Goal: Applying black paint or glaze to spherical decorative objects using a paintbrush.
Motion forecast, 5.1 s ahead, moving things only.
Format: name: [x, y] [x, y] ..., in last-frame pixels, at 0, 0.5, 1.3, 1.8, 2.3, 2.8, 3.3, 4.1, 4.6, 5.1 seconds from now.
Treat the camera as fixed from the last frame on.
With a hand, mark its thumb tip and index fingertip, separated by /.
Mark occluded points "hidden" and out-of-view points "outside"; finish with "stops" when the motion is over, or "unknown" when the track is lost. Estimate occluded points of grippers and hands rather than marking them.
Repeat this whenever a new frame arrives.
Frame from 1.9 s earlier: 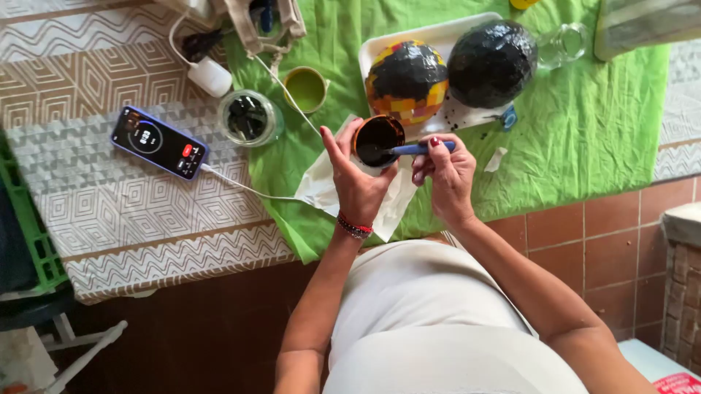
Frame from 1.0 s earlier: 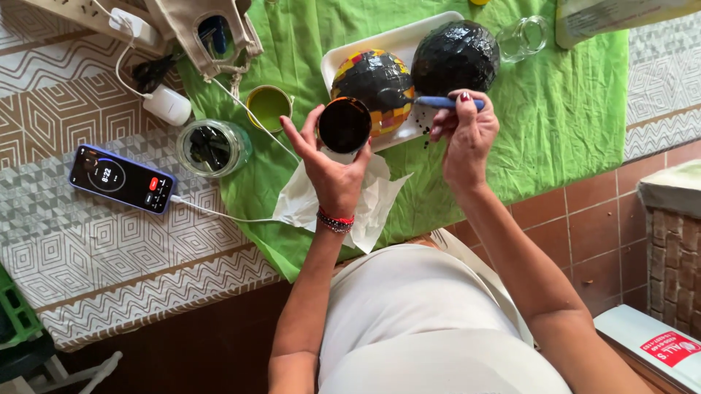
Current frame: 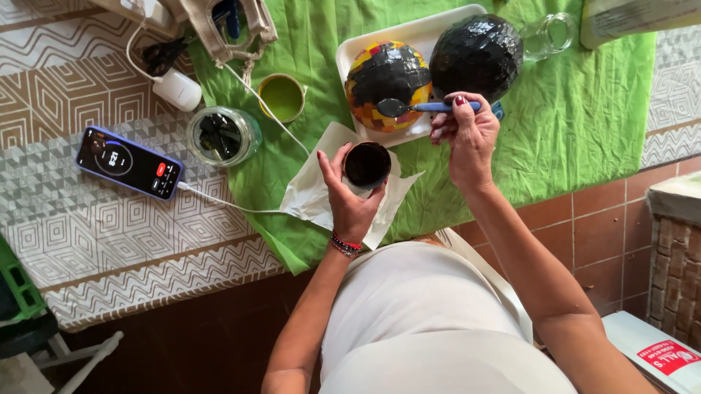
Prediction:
small orange-rimmed cup of black paint: [366, 166] [368, 170] [340, 180] stops
blue-handled spoon: [427, 107] [421, 108] [384, 147] [389, 127] [396, 133] [400, 111] [391, 130] [396, 125] [410, 128] [441, 111]
left hand: [386, 180]/[318, 150] [385, 183]/[319, 155] [357, 187]/[302, 163] [359, 187]/[304, 163] [357, 187]/[305, 163] [356, 187]/[304, 164] [357, 189]/[302, 163] [352, 191]/[303, 164] [353, 194]/[308, 165] [353, 198]/[309, 166]
right hand: [462, 98]/[454, 100] [460, 103]/[448, 104] [405, 150]/[404, 143] [413, 134]/[412, 130] [425, 133]/[422, 130] [427, 112]/[425, 113] [411, 130]/[407, 133] [413, 137]/[407, 129] [425, 142]/[423, 133] [461, 123]/[455, 116]

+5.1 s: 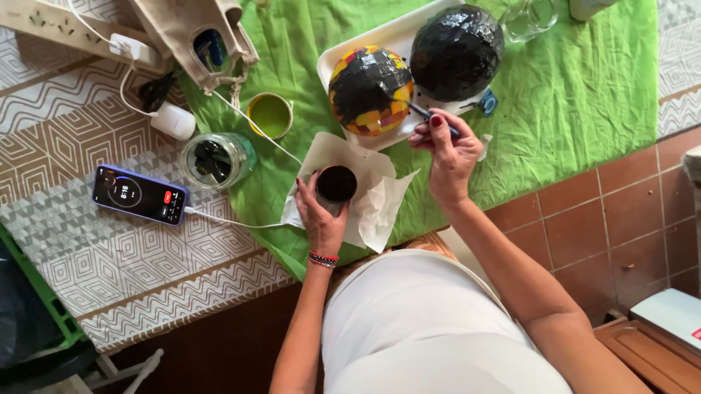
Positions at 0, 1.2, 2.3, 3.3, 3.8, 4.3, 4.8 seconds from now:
small orange-rimmed cup of black paint: [335, 186] [317, 183] stops
blue-handled spoon: [418, 109] [415, 102] [389, 112] [378, 126] [378, 128] [375, 128] [384, 127]
left hand: [351, 202]/[301, 178] [404, 179]/[345, 142] [398, 163]/[330, 137] [395, 164]/[327, 139] stops
right hand: [440, 118]/[434, 112] [431, 120]/[431, 107] [409, 126]/[406, 115] [397, 133]/[390, 125] [400, 138]/[388, 132] [399, 143]/[386, 138] [408, 140]/[394, 135]

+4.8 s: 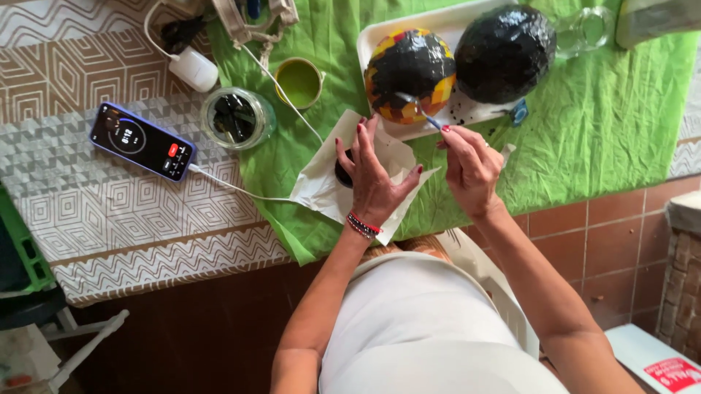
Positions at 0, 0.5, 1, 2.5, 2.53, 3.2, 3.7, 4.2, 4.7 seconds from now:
blue-handled spoon: [429, 119] [407, 136] [411, 128] [419, 131] [419, 131] [422, 127] [417, 129] [438, 123] [427, 125]
left hand: [425, 162]/[362, 123] [368, 168]/[331, 137] [371, 165]/[335, 136] [376, 166]/[342, 137] stops
right hand: [450, 137]/[439, 129] [425, 154]/[420, 140] [432, 144]/[424, 132] [439, 146]/[432, 136] [440, 146]/[434, 135] [445, 142]/[438, 132] [442, 143]/[433, 133] [469, 136]/[457, 127] [453, 136]/[442, 127]

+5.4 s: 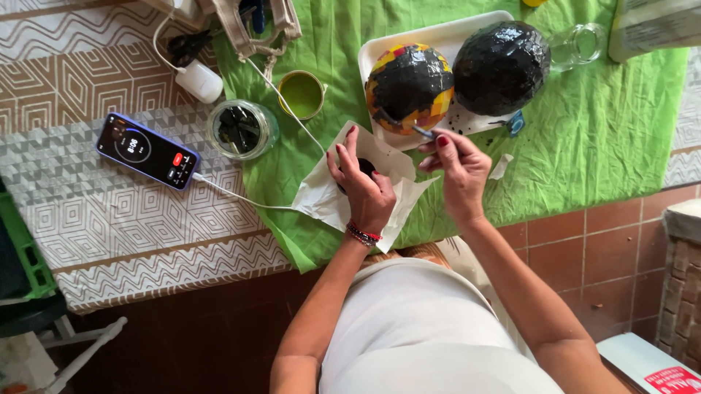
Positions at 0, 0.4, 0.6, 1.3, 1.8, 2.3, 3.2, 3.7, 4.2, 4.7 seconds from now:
blue-handled spoon: [419, 130] [453, 111] [454, 87] [416, 43] [430, 36] [483, 71] [420, 31] [406, 41] [412, 46] [409, 39]
left hand: [373, 174]/[339, 142] [374, 171]/[336, 142] [369, 170]/[331, 141] [372, 166]/[336, 138] [381, 147]/[349, 104] [379, 128]/[350, 74] [373, 149]/[336, 103] [374, 156]/[339, 109] stops
right hand: [444, 138]/[434, 131] [467, 106]/[469, 103] [462, 52]/[462, 69] [408, 19]/[418, 32] outside/[433, 15] [511, 39]/[503, 45] [405, 38]/[420, 52] [403, 3]/[417, 21] [407, 10]/[418, 24] [404, 2]/[414, 17]

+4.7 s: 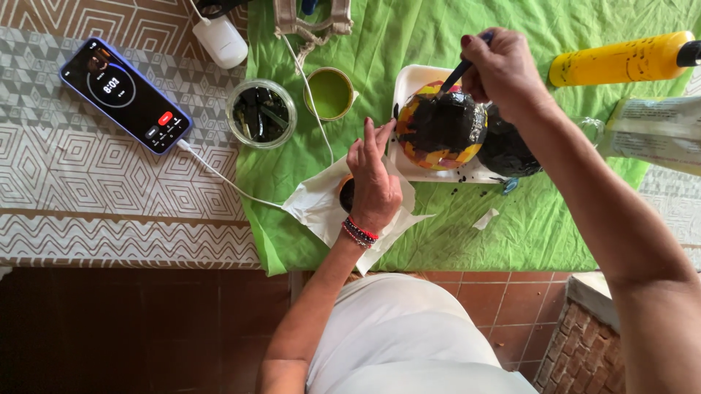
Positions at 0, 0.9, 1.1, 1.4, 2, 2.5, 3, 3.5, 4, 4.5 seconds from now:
small orange-rimmed cup of black paint: [347, 195] [347, 195] [347, 195] [347, 195] [347, 195] [347, 195] [348, 179] [337, 177] [329, 178] [340, 181]
blue-handled spoon: [455, 76] [446, 81] [467, 73] [511, 86] [481, 170] [497, 157] [494, 164] [482, 170] [483, 174] [514, 176]
left hand: [385, 176]/[375, 121] [386, 177]/[376, 121] [384, 177]/[375, 122] [385, 179]/[377, 124] [384, 186]/[385, 139] [398, 207]/[379, 149] [380, 207]/[372, 151] [372, 207]/[362, 152] [365, 207]/[350, 154] [374, 206]/[354, 156]
right hand: [465, 39]/[468, 57] [454, 46]/[457, 63] [482, 37]/[483, 53] [554, 57]/[541, 77] [510, 183]/[499, 175] [518, 174]/[509, 162] [513, 182]/[505, 172] [496, 187]/[493, 179] [494, 194]/[492, 186] [527, 196]/[522, 187]

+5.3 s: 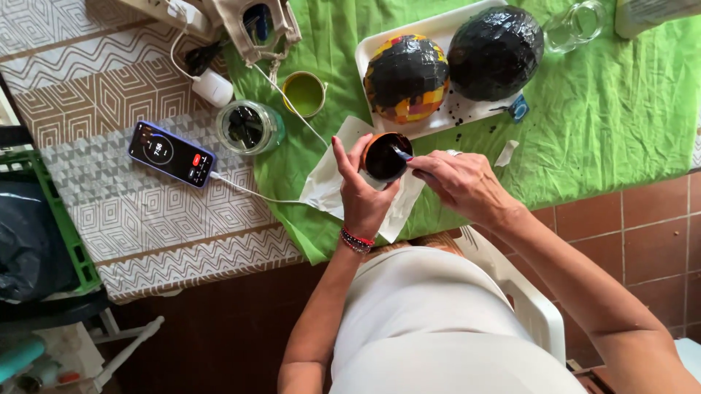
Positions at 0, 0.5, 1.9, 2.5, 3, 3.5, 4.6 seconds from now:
small orange-rimmed cup of black paint: [386, 156] [383, 151] [372, 135] [367, 157] [363, 158] [358, 158] [358, 158]
blue-handled spoon: [406, 158] [415, 161] [447, 120] [459, 87] [461, 96] [448, 98] [451, 95]
left hand: [399, 176]/[333, 138] [393, 169]/[329, 140] [392, 151]/[317, 125] [382, 174]/[329, 143] [381, 176]/[326, 147] [381, 180]/[322, 148] [426, 158]/[367, 116]
right hand: [421, 168]/[409, 160] [439, 154]/[425, 156] [487, 109]/[478, 112] [499, 76]/[489, 80] [501, 84]/[491, 89] [485, 86]/[476, 90] [493, 82]/[479, 86]

